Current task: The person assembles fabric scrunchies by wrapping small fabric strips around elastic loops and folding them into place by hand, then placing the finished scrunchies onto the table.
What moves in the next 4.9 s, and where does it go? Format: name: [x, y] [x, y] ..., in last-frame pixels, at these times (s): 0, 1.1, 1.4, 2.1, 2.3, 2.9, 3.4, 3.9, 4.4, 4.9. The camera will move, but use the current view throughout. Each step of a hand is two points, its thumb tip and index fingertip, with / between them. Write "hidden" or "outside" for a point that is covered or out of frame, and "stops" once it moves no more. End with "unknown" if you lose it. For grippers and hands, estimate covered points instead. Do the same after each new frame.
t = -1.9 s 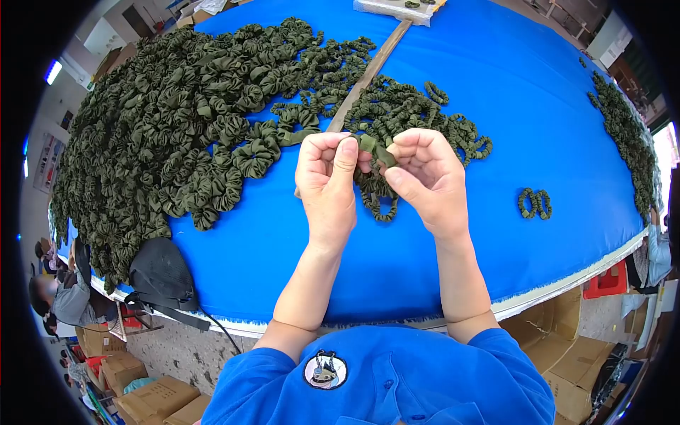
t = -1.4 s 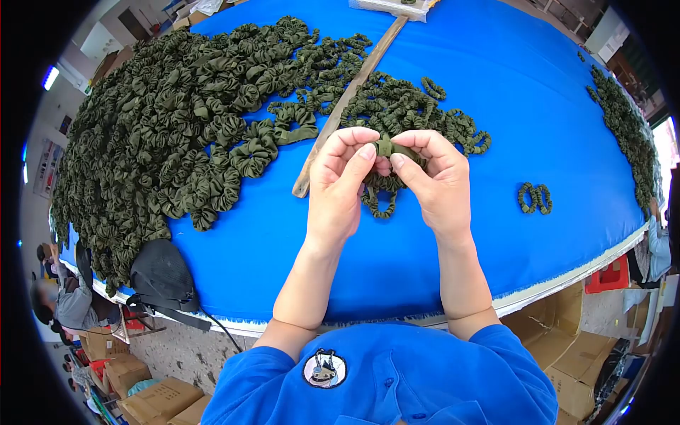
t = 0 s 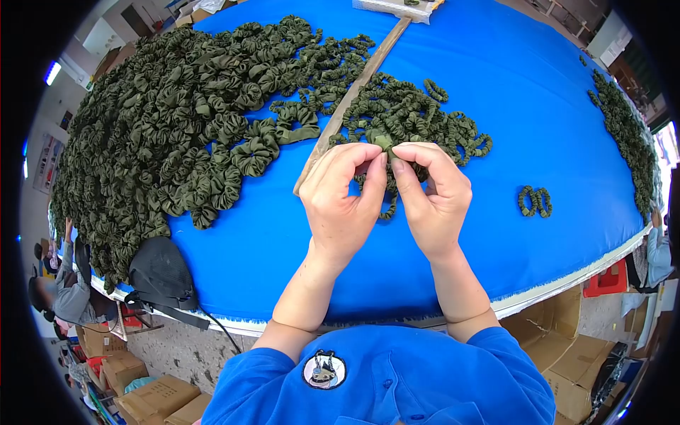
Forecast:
dark green fabric scrunchie: [382, 151] [386, 153] [388, 152] [392, 157] [393, 158] [399, 160] [387, 153] [399, 157] [387, 150] [390, 145]
left hand: [377, 163]/[376, 154] [383, 162]/[383, 155] [384, 165]/[381, 155] [385, 166]/[382, 156] [387, 169]/[383, 158] [395, 175]/[391, 165] [377, 156]/[370, 143] [393, 171]/[387, 152] [389, 163]/[382, 148] [367, 153]/[357, 139]
right hand: [396, 168]/[399, 154] [400, 169]/[395, 155] [401, 173]/[395, 158] [405, 166]/[405, 155] [408, 162]/[409, 154] [410, 167]/[414, 166] [415, 159]/[416, 151] [413, 162]/[417, 158] [396, 172]/[395, 165] [396, 166]/[398, 141]

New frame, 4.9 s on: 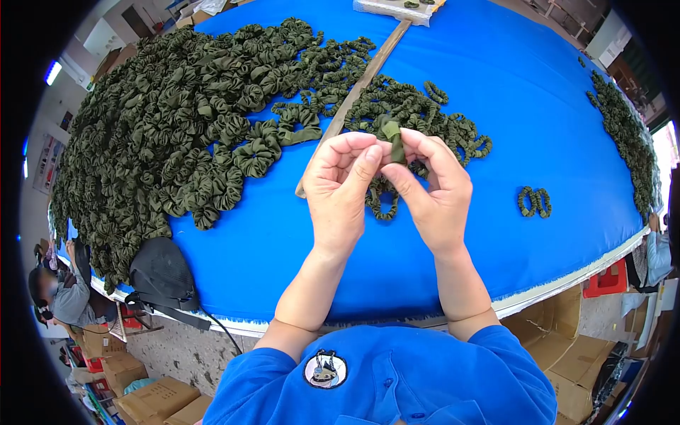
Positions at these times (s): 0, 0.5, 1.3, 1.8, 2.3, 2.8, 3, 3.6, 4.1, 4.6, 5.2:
dark green fabric scrunchie: [393, 145] [395, 167] [394, 177] [388, 174] [390, 173] [392, 173] [388, 172] [390, 160] [388, 159] [393, 145] [398, 151]
left hand: [371, 152]/[361, 139] [382, 160]/[380, 149] [367, 154]/[360, 140] [366, 154]/[360, 140] [355, 149]/[350, 135] [355, 148]/[351, 133] [355, 149]/[353, 134] [371, 158]/[372, 136] [371, 155]/[371, 136] [369, 150]/[355, 130] [375, 154]/[378, 140]
right hand: [399, 165]/[401, 141] [402, 171]/[403, 149] [398, 188]/[393, 175] [398, 185]/[387, 169] [399, 189]/[387, 174] [397, 185]/[388, 174] [398, 181]/[387, 173] [407, 174]/[403, 150] [405, 168]/[405, 150] [403, 166]/[406, 154] [421, 160]/[428, 149]

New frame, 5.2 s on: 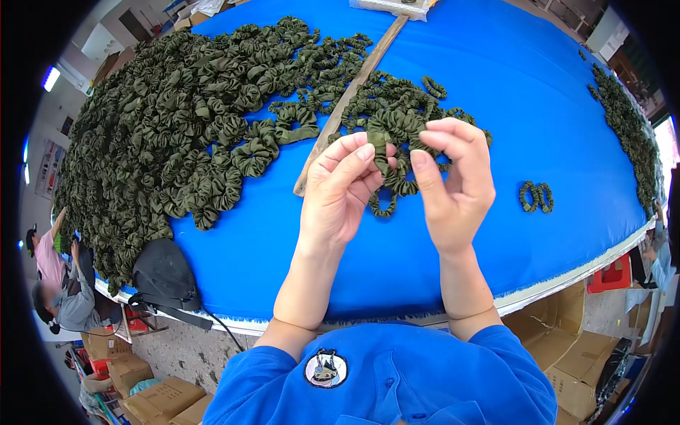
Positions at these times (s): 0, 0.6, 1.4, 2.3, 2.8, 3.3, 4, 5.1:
dark green fabric scrunchie: [391, 147] [382, 164] [376, 162] [382, 168] [376, 167] [386, 165] [398, 172] [421, 168]
left hand: [367, 151]/[371, 136] [378, 156]/[382, 144] [380, 163]/[377, 156] [385, 165]/[379, 158] [384, 164]/[376, 153] [369, 156]/[367, 146] [379, 162]/[380, 150] [389, 171]/[396, 148]
right hand: [414, 155]/[420, 144] [401, 164]/[403, 152] [405, 162]/[402, 153] [404, 162]/[405, 160] [406, 166]/[401, 163] [401, 166]/[404, 146] [415, 156]/[409, 128] [435, 138]/[427, 124]

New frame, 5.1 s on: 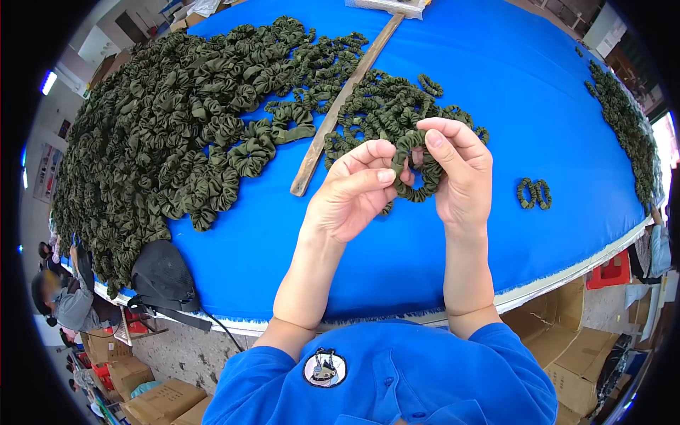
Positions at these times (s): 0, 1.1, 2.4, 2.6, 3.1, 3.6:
dark green fabric scrunchie: [418, 166] [392, 160] [392, 176] [395, 178] [380, 168] [390, 184]
left hand: [385, 169]/[391, 146] [355, 141]/[366, 132] [379, 153]/[384, 142] [377, 157]/[383, 146] [360, 147]/[367, 130] [375, 154]/[378, 144]
right hand: [431, 135]/[423, 122] [424, 128]/[409, 117] [402, 165]/[402, 157] [382, 183]/[384, 166] [396, 156]/[392, 149] [382, 170]/[381, 164]

